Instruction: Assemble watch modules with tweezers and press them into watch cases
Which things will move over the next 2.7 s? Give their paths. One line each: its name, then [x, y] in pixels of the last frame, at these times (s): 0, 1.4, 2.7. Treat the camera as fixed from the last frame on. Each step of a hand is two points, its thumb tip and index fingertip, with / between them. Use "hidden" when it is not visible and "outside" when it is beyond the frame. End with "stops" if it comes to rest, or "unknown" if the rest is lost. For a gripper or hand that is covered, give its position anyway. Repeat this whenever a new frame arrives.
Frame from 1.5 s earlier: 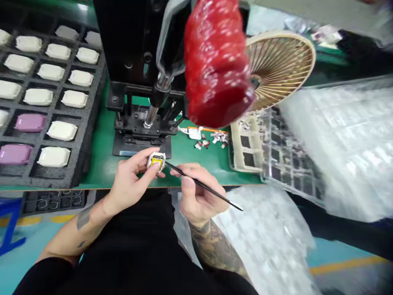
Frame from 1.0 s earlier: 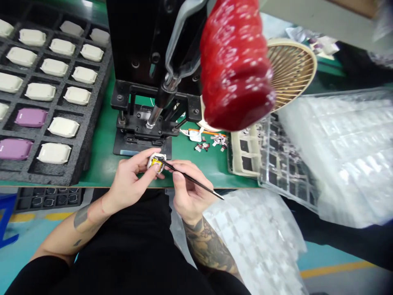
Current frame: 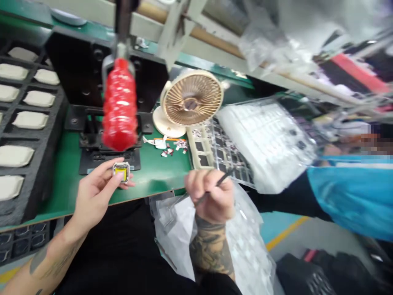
black tweezers: [214, 186] [157, 167] hidden
white watch case with yellow battery: [121, 172] [132, 178] [135, 185]
left hand: [123, 173]/[123, 159] [136, 182]/[133, 170] [139, 190]/[143, 188]
right hand: [213, 187]/[205, 190] [203, 160]/[197, 157] [140, 171]/[136, 175]

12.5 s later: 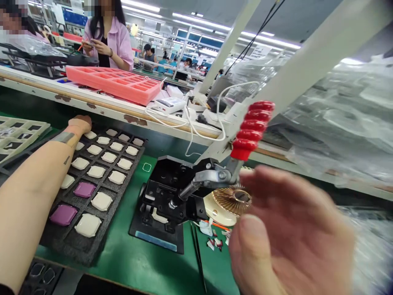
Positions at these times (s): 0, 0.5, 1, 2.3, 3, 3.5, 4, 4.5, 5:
black tweezers: [198, 256] [198, 256] [223, 281] [200, 284] [199, 280] [208, 275] outside [197, 255] [203, 261]
white watch case with yellow battery: hidden hidden hidden [167, 254] [166, 254] [164, 251] [186, 268] [194, 279] [189, 278]
thin translucent square film: hidden hidden hidden hidden hidden [173, 249] outside hidden hidden
right hand: [251, 214]/[287, 179] [193, 252]/[190, 233] [213, 275]/[201, 257] [186, 272]/[186, 267] [185, 267]/[186, 261] [203, 273]/[205, 266] outside [200, 278]/[191, 269] [266, 236]/[259, 230]

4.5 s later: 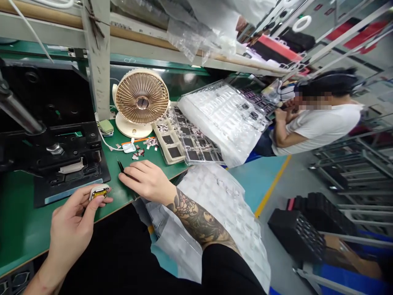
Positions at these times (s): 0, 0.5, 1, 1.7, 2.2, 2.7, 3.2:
black tweezers: [123, 170] [131, 170] stops
left hand: [103, 195]/[102, 187] [102, 194]/[98, 183] [103, 194]/[96, 182] [103, 196]/[98, 186] [103, 196]/[103, 194] [105, 199]/[109, 193] [101, 201]/[106, 197]
right hand: [128, 182]/[121, 182] [171, 126]/[167, 125] [169, 126]/[164, 125] [174, 119]/[168, 118] [124, 167]/[124, 166] [104, 181]/[104, 180] [99, 188]/[96, 186]

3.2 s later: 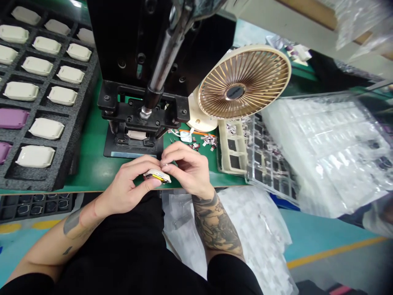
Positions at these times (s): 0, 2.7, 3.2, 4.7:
white watch case with yellow battery: [158, 175] [153, 167] [152, 160] [134, 154]
white watch back cover: hidden [322, 256] [162, 162] [134, 152]
left hand: [161, 179]/[165, 177] [157, 169]/[153, 150] [156, 169]/[154, 146] [146, 164]/[132, 149]
right hand: [161, 166]/[161, 163] [334, 264]/[335, 256] [165, 171]/[166, 160] [251, 120]/[258, 77]

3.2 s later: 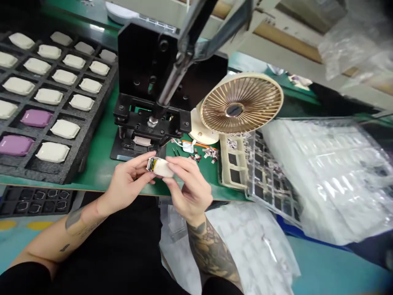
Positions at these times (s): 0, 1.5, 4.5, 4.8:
white watch case with yellow battery: [155, 166] [139, 158] hidden hidden
white watch back cover: [163, 168] [139, 156] hidden hidden
left hand: [158, 174]/[157, 153] [149, 168]/[137, 154] [149, 145]/[152, 139] [109, 179]/[117, 169]
right hand: [166, 177]/[167, 165] [235, 134]/[239, 103] [194, 146]/[247, 85] [161, 171]/[155, 162]

